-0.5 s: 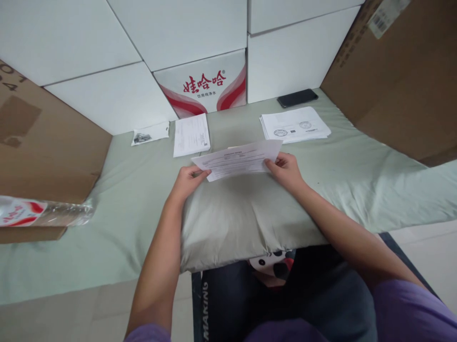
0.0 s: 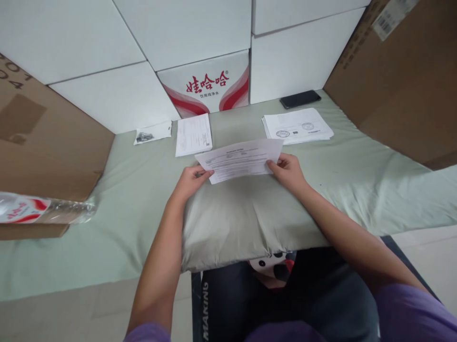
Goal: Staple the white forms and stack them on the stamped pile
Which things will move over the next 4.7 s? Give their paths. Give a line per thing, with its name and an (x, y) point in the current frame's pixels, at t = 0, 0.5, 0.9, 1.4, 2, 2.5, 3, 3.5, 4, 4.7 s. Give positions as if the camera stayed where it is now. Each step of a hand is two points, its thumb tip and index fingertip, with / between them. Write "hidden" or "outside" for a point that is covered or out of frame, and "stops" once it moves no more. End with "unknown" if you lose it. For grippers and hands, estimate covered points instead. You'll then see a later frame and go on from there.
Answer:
white form with round stamps: (239, 161) (230, 177) (236, 187) (239, 188) (239, 177) (231, 183) (236, 189) (239, 190) stops
left hand: (214, 172)/(215, 171) (189, 153)/(202, 153) (209, 165)/(208, 166) (214, 172)/(214, 168) (210, 166)/(210, 174) (202, 172)/(200, 180) (208, 174)/(205, 182) (212, 174)/(208, 181) stops
right hand: (266, 161)/(263, 163) (260, 175)/(252, 174) (262, 179)/(253, 182) (255, 173)/(251, 162) (260, 165)/(257, 169) (265, 160)/(259, 156) (266, 161)/(262, 160) (260, 165)/(256, 165) (236, 129)/(233, 132) (233, 138)/(232, 139)

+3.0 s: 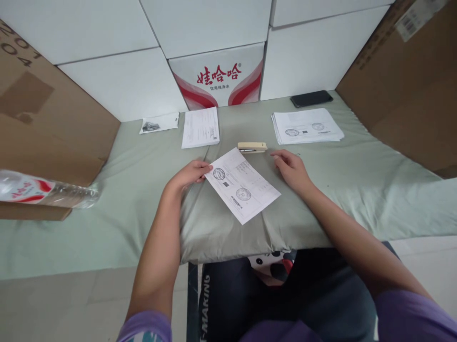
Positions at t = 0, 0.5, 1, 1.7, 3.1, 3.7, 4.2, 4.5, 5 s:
white form with round stamps: (241, 184) (245, 186) (247, 184) (245, 184) (245, 186) (241, 183) (222, 171) (201, 132) (207, 120)
left hand: (214, 168)/(211, 175) (219, 168)/(214, 175) (221, 166)/(216, 173) (220, 166)/(215, 173) (220, 167)/(215, 175) (216, 167)/(210, 175) (190, 156)/(189, 165) (171, 142)/(172, 152) (182, 141)/(188, 151)
right hand: (275, 157)/(270, 157) (270, 161)/(265, 161) (245, 123)/(242, 126) (241, 133)/(240, 134) (243, 134)/(239, 135) (241, 125)/(238, 128) (223, 118)/(228, 133) (229, 132)/(230, 137) (235, 119)/(232, 118)

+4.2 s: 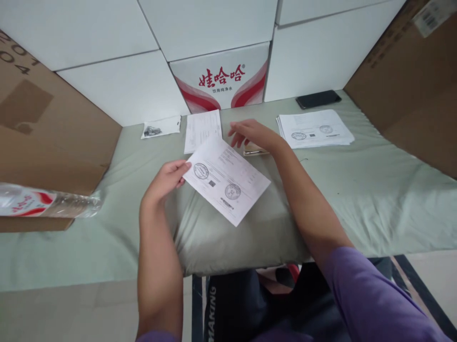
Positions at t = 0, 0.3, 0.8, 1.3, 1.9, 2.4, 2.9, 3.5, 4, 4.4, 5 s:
white form with round stamps: (226, 179) (205, 140) (211, 127) (265, 125) (317, 123) (313, 128) (313, 128) (311, 129) (316, 128) stops
left hand: (194, 164)/(192, 174) (174, 149)/(175, 160) (185, 150)/(191, 159) (222, 157)/(227, 159) (229, 164)/(232, 165) (231, 165)/(232, 169) (231, 166)/(232, 171) (232, 167)/(233, 172) (227, 164)/(228, 167) (214, 154)/(213, 141) (208, 144)/(208, 143)
right hand: (227, 125)/(232, 139) (234, 140)/(235, 145) (240, 125)/(236, 124) unknown

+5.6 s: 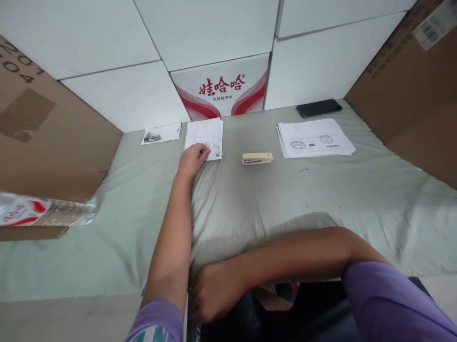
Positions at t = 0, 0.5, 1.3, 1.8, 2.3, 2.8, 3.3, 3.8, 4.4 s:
white form with printed text boxes: (204, 139) (204, 139) (204, 136) (203, 137) (203, 134) (248, 180) (252, 188) (256, 181) (256, 179)
left hand: (209, 152)/(208, 155) (211, 157)/(214, 155) (206, 153)/(209, 152) (208, 152)/(211, 152) (195, 140)/(196, 138) (215, 174)/(204, 172) (218, 177)/(209, 165) (230, 181)/(230, 176) (231, 184)/(231, 180)
right hand: (201, 316)/(209, 322) (202, 318)/(208, 320) (200, 318)/(205, 317) (199, 319)/(205, 317) (206, 267)/(207, 259) (281, 174)/(277, 149) (281, 176)/(274, 171) (276, 182)/(270, 177) (277, 180)/(271, 175)

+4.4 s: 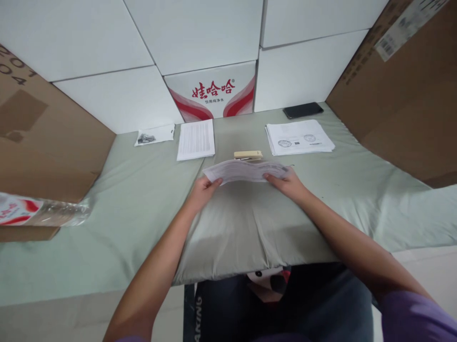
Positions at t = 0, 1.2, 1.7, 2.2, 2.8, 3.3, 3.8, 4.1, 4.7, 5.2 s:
white form with printed text boxes: (245, 172) (233, 191) (237, 196) (236, 201) (235, 195) (233, 195) (244, 194) stops
left hand: (223, 179)/(224, 176) (210, 173)/(213, 175) (211, 174)/(213, 179) (211, 178)/(210, 185) (213, 170)/(212, 173) (217, 167)/(215, 172) (219, 170)/(219, 175) stops
right hand: (265, 174)/(260, 170) (267, 165)/(256, 167) (256, 183)/(257, 188) (257, 198)/(258, 196) (261, 200)/(260, 197) (261, 205)/(261, 200) (271, 172)/(275, 170) (263, 154)/(266, 149) (242, 141)/(240, 140) (242, 141)/(242, 142)

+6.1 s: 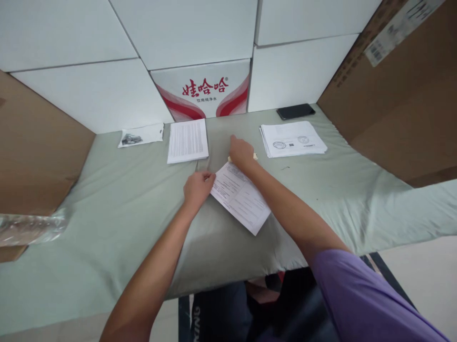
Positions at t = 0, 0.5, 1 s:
white form with printed text boxes: (241, 197) (230, 198) (219, 187)
left hand: (214, 174)/(214, 177) (204, 171)/(206, 173) (186, 163)/(189, 165)
right hand: (235, 144)/(232, 143) (234, 137)/(230, 141) (209, 143)/(213, 148)

